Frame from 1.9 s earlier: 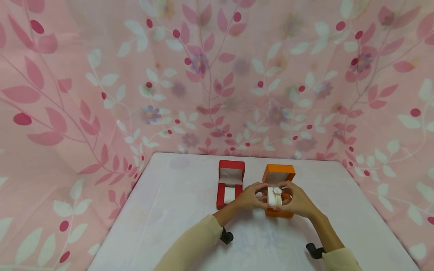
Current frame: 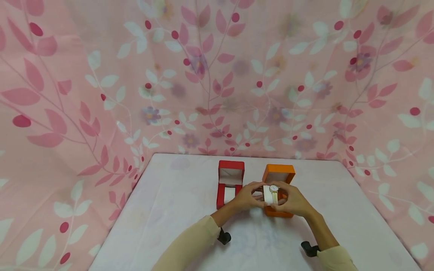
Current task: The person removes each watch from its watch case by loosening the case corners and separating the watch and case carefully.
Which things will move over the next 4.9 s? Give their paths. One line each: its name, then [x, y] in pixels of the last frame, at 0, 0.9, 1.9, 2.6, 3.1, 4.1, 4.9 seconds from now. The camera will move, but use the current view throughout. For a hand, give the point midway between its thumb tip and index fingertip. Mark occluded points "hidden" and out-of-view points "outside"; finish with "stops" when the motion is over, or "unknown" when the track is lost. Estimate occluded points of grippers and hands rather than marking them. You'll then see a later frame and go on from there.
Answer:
gold and silver wristwatch: [274, 192] [282, 196] [282, 193] [298, 191] [302, 198] stops
right hand: [269, 197] [276, 200] [277, 193] [294, 189] [298, 195] [300, 188] [299, 190]

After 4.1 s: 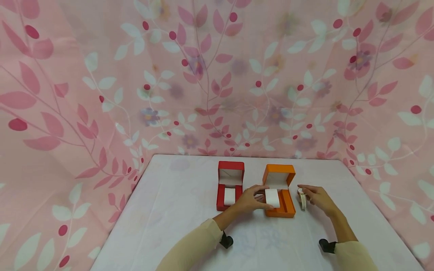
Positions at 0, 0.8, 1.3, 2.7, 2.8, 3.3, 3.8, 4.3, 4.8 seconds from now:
white watch cushion: [272, 199] [273, 199] [273, 200] [274, 200] [274, 199] [278, 197] [280, 194] [278, 196] [279, 201]
right hand: [300, 188] [300, 190] [298, 195] [302, 188] [302, 186] [282, 196] [280, 196] [278, 197] [278, 200]

